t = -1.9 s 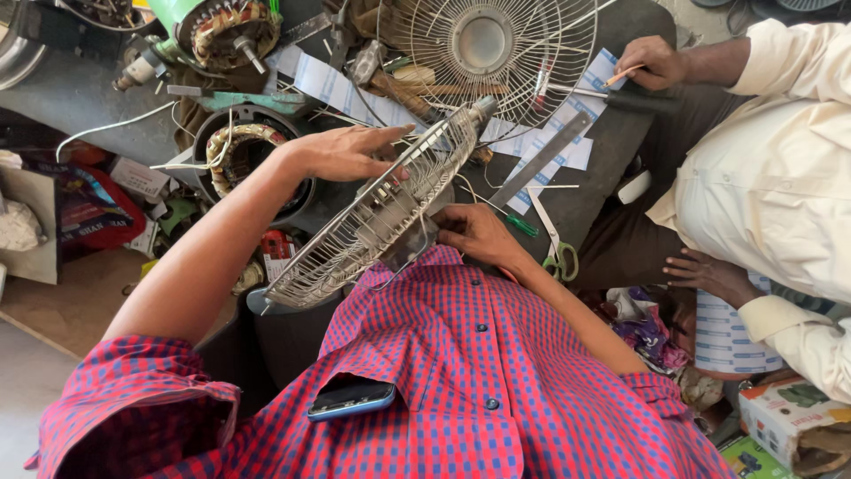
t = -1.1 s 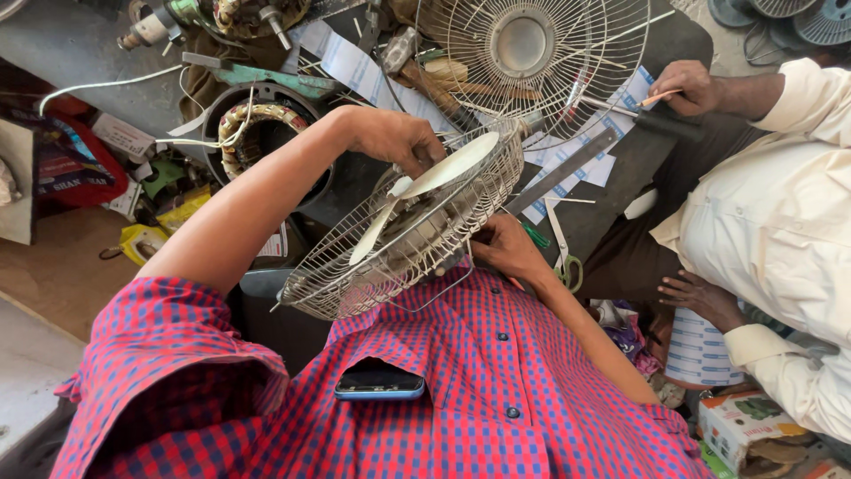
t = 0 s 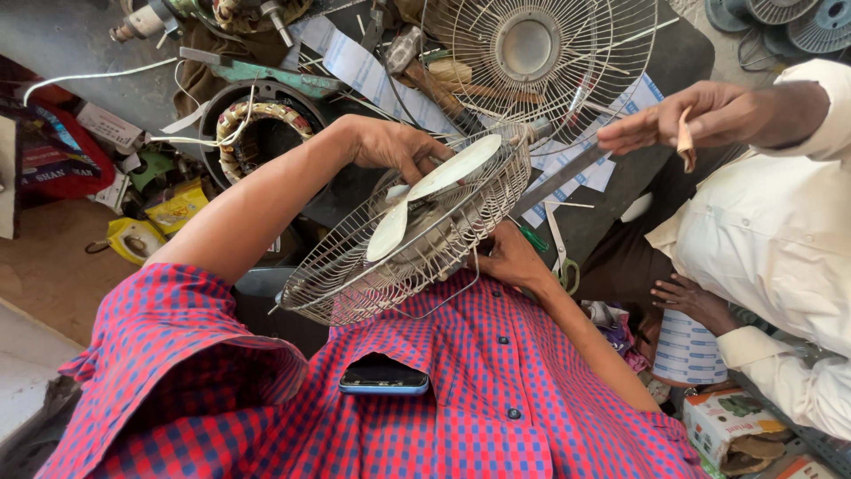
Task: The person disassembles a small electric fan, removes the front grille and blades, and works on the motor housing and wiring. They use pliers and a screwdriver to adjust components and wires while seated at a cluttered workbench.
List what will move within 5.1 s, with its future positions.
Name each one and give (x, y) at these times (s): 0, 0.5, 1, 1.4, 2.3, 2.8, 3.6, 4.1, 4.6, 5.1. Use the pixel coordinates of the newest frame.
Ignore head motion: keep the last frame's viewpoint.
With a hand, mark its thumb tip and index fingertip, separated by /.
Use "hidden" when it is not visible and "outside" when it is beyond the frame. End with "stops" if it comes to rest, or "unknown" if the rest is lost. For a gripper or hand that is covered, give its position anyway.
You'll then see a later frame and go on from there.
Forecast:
table fan with wire rear grille: (415, 229) (417, 226) (416, 225) (419, 219) (407, 183) (391, 154) (395, 134) (403, 129) (411, 135) (384, 166)
pale fan blade: (410, 196) (425, 193) (424, 192) (427, 178) (415, 145) (405, 111) (409, 88) (418, 84) (354, 176) (354, 176)
left hand: (421, 198)/(463, 180) (424, 187)/(451, 164) (422, 188)/(450, 159) (419, 179)/(445, 148) (415, 144)/(443, 118) (393, 124)/(434, 92) (392, 107)/(426, 67) (399, 93)/(418, 56) (337, 31)/outside (170, 171)/(128, 137)
right hand: (464, 257)/(458, 243) (468, 255)/(464, 230) (470, 253)/(467, 239) (463, 252)/(471, 243) (461, 222)/(464, 219) (443, 194)/(444, 185) (453, 190)/(454, 191) (458, 191)/(455, 191) (475, 210)/(471, 205) (537, 214)/(526, 200)

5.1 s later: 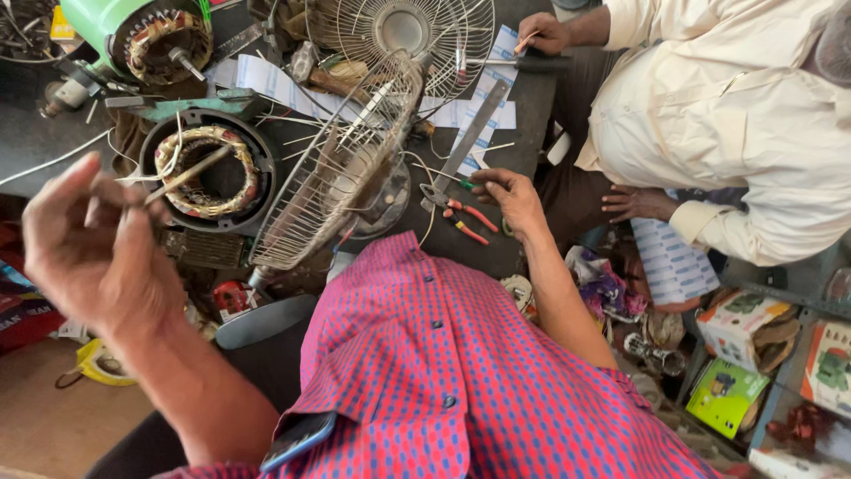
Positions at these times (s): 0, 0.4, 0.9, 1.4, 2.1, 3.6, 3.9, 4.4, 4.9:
thin metal shaft: (186, 176) (424, 274) (461, 252) (463, 250) (463, 247) hidden hidden hidden hidden
left hand: (144, 202)/(101, 173) (400, 305)/(409, 269) (442, 271)/(432, 235) (448, 268)/(433, 235) (448, 263)/(436, 231) (391, 260)/(383, 244) (388, 255)/(382, 239) (387, 231)/(359, 215) (379, 236)/(350, 216)
right hand: (486, 182)/(473, 175) (467, 234)/(443, 233) (484, 231)/(471, 223) (488, 234)/(477, 230) (486, 227)/(475, 226) (476, 191)/(471, 180) (486, 259)/(471, 214) (476, 243)/(464, 219) (413, 227)/(404, 221)

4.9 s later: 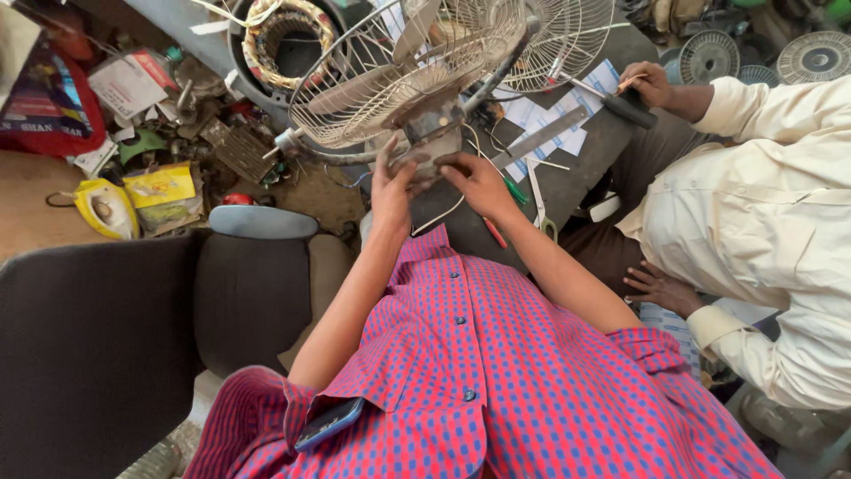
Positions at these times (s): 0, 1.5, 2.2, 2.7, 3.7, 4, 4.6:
table fan with wire rear grille: (410, 82) (406, 26) (397, 11) (398, 3) (399, 18) stops
pale fan blade: (391, 69) (390, 5) outside outside (381, 9) (376, 18) (378, 21)
left hand: (412, 161)/(395, 132) outside/(382, 22) outside/(370, 6) outside/(366, 6) outside/(359, 30) (318, 7)/(356, 38) (316, 8)/(353, 46)
right hand: (444, 171)/(439, 164) (421, 129)/(409, 133) (400, 121)/(407, 129) (404, 115)/(412, 116) (404, 115)/(412, 118) (406, 112)/(409, 110) (404, 111)/(414, 115)

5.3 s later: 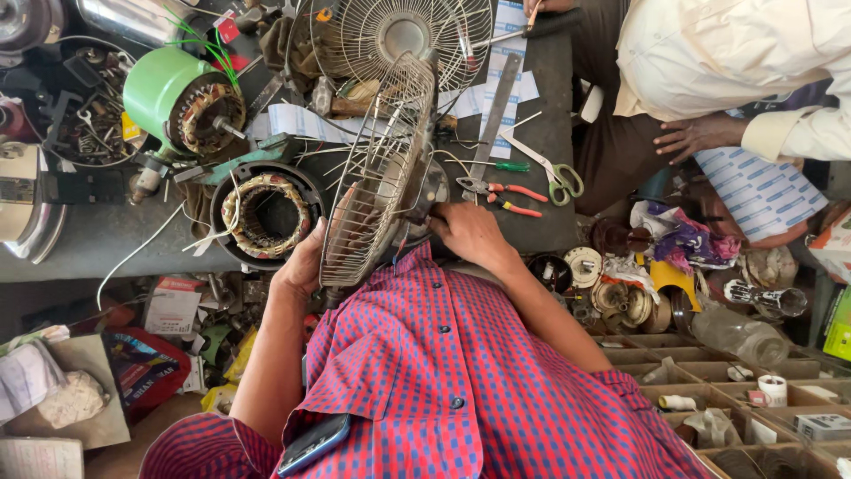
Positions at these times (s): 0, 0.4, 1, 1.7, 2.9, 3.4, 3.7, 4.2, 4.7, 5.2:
table fan with wire rear grille: (383, 173) (384, 171) (385, 171) (392, 176) (388, 182) (400, 188) stops
pale fan blade: (364, 181) (365, 179) (365, 179) (374, 177) (372, 189) (389, 203) (383, 203) (380, 202) (381, 206) (382, 209)
left hand: (320, 217)/(353, 208) (320, 216)/(353, 206) (321, 218)/(355, 207) (330, 219)/(358, 206) (330, 224)/(354, 201) (331, 245)/(349, 192) (351, 222)/(371, 189) (363, 221)/(370, 184) stops
right hand: (431, 223)/(431, 217) (431, 222)/(441, 214) (433, 219)/(435, 213) (444, 211)/(437, 221) (484, 191)/(479, 189) (443, 219)/(439, 236) (445, 218)/(438, 234) (441, 223)/(438, 231) (448, 219)/(445, 235) (447, 223)/(449, 227)

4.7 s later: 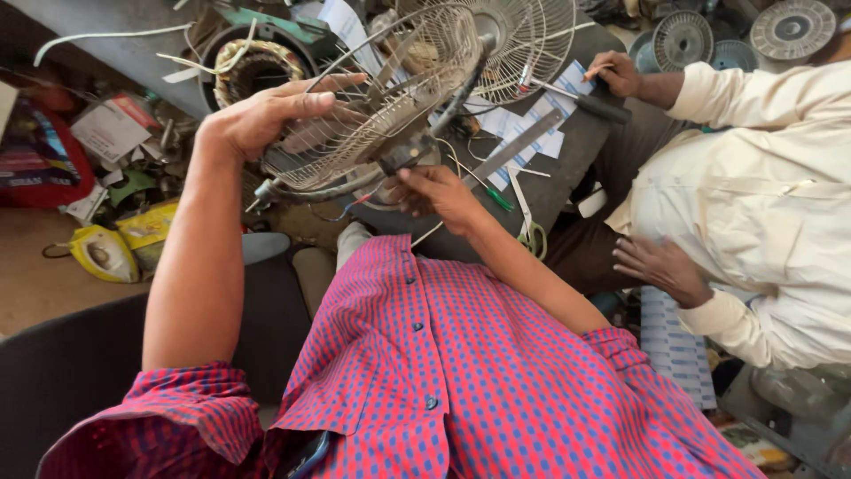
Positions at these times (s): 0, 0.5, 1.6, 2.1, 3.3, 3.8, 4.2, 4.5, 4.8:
left hand: (330, 99)/(360, 82) (331, 107)/(356, 87) (332, 107)/(352, 85) (330, 107)/(351, 84) (325, 109)/(347, 87) stops
right hand: (407, 173)/(394, 186) (403, 176)/(402, 182) (404, 168)/(398, 182) (403, 170)/(401, 181) (401, 179)/(408, 182) (397, 178)/(404, 188) (401, 173)/(402, 177) (406, 166)/(408, 167) (398, 174)/(407, 169)

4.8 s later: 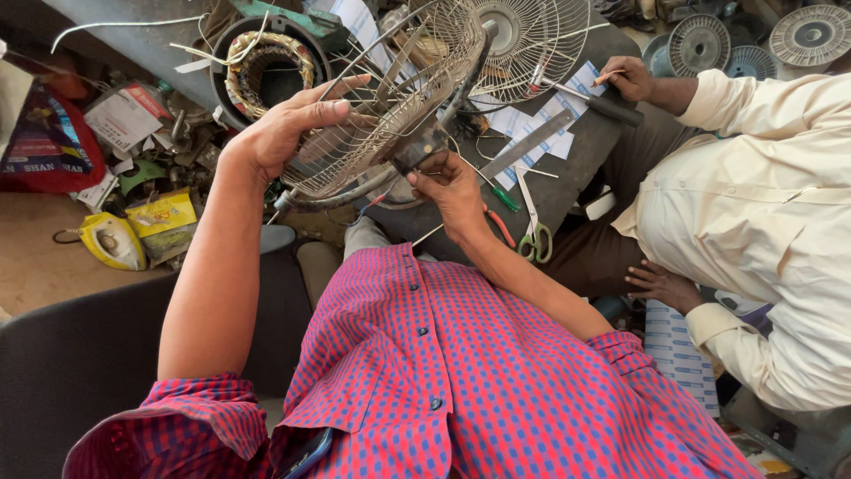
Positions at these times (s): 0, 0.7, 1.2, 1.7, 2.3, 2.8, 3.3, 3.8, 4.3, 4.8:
table fan with wire rear grille: (388, 104) (385, 106) (386, 106) (384, 118) (399, 123) (409, 122) (406, 124) (404, 127) (399, 120) (412, 124)
pale fan blade: (370, 106) (366, 109) (363, 112) (362, 113) (382, 106) (394, 102) (393, 102) (393, 107) (388, 102) (395, 113)
left hand: (343, 108)/(363, 83) (337, 114)/(357, 84) (334, 119)/(358, 86) (343, 65)/(391, 75) (386, 128)/(401, 65) (397, 115)/(416, 61) (384, 49)/(426, 64) (388, 66)/(425, 63) (393, 86)/(421, 61) (405, 97)/(429, 67)
right hand: (412, 175)/(421, 169) (482, 166)/(487, 158) (463, 162)/(461, 156) (441, 157)/(438, 163) (450, 149)/(448, 156) (455, 154)/(461, 158) (452, 155)/(456, 160) (451, 155)/(457, 160) (446, 155)/(453, 158) (467, 161)/(483, 146)

